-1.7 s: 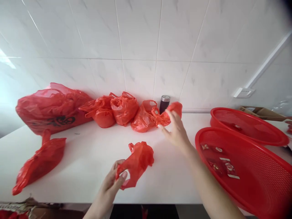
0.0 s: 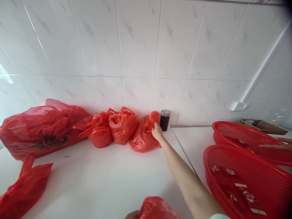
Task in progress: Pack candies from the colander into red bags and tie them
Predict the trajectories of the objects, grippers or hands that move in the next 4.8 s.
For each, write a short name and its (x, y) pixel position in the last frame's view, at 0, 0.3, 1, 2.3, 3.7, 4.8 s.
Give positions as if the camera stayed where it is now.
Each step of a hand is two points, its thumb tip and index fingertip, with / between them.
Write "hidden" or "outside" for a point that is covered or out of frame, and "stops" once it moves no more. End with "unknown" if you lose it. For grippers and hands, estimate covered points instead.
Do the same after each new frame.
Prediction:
red plastic bag: hidden hidden (150, 203) (142, 163) outside outside
red plastic bag: (153, 120) (149, 126) (152, 127) stops
handful of wrapped candies: (237, 189) (237, 189) (237, 189) (237, 189) (204, 176) (193, 205)
right hand: (155, 126)/(155, 121) (151, 135)/(151, 130) (158, 196)/(154, 192) (182, 165)/(178, 156) (192, 176)/(191, 162) (178, 191)/(176, 198)

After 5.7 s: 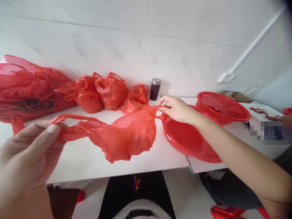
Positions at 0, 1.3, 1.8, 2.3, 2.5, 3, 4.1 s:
red plastic bag: (128, 135) (110, 150) (115, 144) (125, 147) (125, 146) (126, 143) (128, 136)
left hand: (54, 118)/(60, 121) (114, 115)/(124, 121) (117, 115)/(122, 123) (117, 131)/(122, 130) (118, 128)/(125, 124) (100, 144)/(106, 143) (105, 135)/(108, 138)

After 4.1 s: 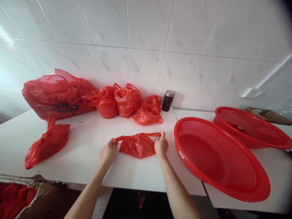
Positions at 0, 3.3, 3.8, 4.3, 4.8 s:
red plastic colander: (253, 128) (255, 126) (282, 119) (196, 156) (196, 139)
left hand: (117, 142)/(120, 145) (157, 141)/(156, 139) (184, 123)/(184, 122) (152, 123)/(151, 117) (143, 124)/(141, 115)
right hand: (160, 138)/(158, 134) (244, 135)/(254, 138) (290, 154)/outside (235, 187)/(233, 181) (219, 152)/(213, 139)

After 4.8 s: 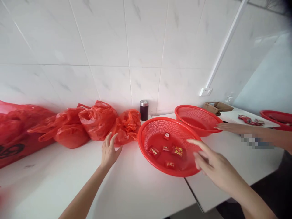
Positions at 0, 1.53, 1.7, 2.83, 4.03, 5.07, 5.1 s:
red plastic bag: (130, 120) (114, 199) (118, 198) (122, 197) (135, 177) (104, 218) (102, 218)
left hand: (121, 144)/(117, 134) (106, 198)/(109, 195) (94, 215)/outside (96, 217)/(98, 218) (118, 190)/(122, 169) (79, 201)/(81, 188) (81, 202)/(82, 193)
right hand: (192, 156)/(186, 144) (130, 185)/(133, 188) (143, 175)/(146, 177) (145, 214)/(146, 217) (145, 190)/(150, 181) (128, 202)/(119, 202) (123, 207)/(114, 210)

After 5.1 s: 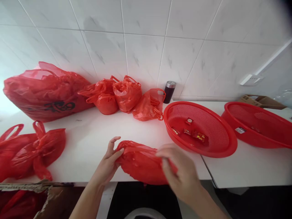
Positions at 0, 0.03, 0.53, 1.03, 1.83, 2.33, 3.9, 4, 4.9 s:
red plastic bag: (144, 163) (142, 163) (146, 159) (154, 168) (160, 162) (158, 159) (162, 155) (163, 156) (153, 143)
handful of wrapped candies: (189, 131) (189, 131) (189, 131) (189, 131) (179, 124) (177, 121) (157, 151) (157, 151) hidden
left hand: (123, 148)/(122, 141) (124, 149)/(124, 144) (122, 160)/(127, 142) (126, 161)/(127, 144) (133, 154)/(134, 140) (134, 153)/(132, 140) (135, 144)/(133, 139) (135, 143)/(135, 144) (105, 128)/(106, 129)
right hand: (166, 158)/(158, 156) (160, 160)/(152, 160) (170, 174)/(159, 152) (188, 132)/(189, 121) (172, 129)/(175, 115) (173, 121)/(173, 119) unknown

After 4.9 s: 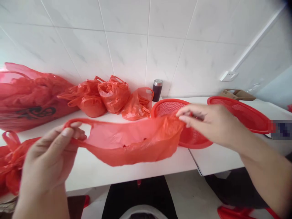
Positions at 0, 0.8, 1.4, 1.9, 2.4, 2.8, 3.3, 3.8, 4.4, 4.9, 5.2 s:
red plastic bag: (135, 142) (124, 135) (107, 143) (123, 143) (117, 146) (111, 149) (115, 155) (116, 145) (116, 143) (123, 145) (121, 151)
left hand: (83, 133)/(84, 133) (134, 113)/(135, 108) (115, 116)/(116, 123) (109, 119)/(118, 118) (86, 141)/(93, 145) (85, 151)/(93, 153) (112, 137)/(112, 142) (109, 132)/(107, 134) (90, 136)/(91, 140) (118, 138)/(117, 134) (116, 143)/(117, 141)
right hand: (176, 124)/(173, 125) (96, 86)/(104, 83) (105, 128)/(110, 126) (119, 116)/(113, 115) (133, 126)/(135, 134) (129, 124)/(132, 125) (124, 134)/(125, 137) (129, 129)/(129, 130) (137, 124)/(136, 127) (139, 123)/(139, 126) (140, 123)/(140, 124)

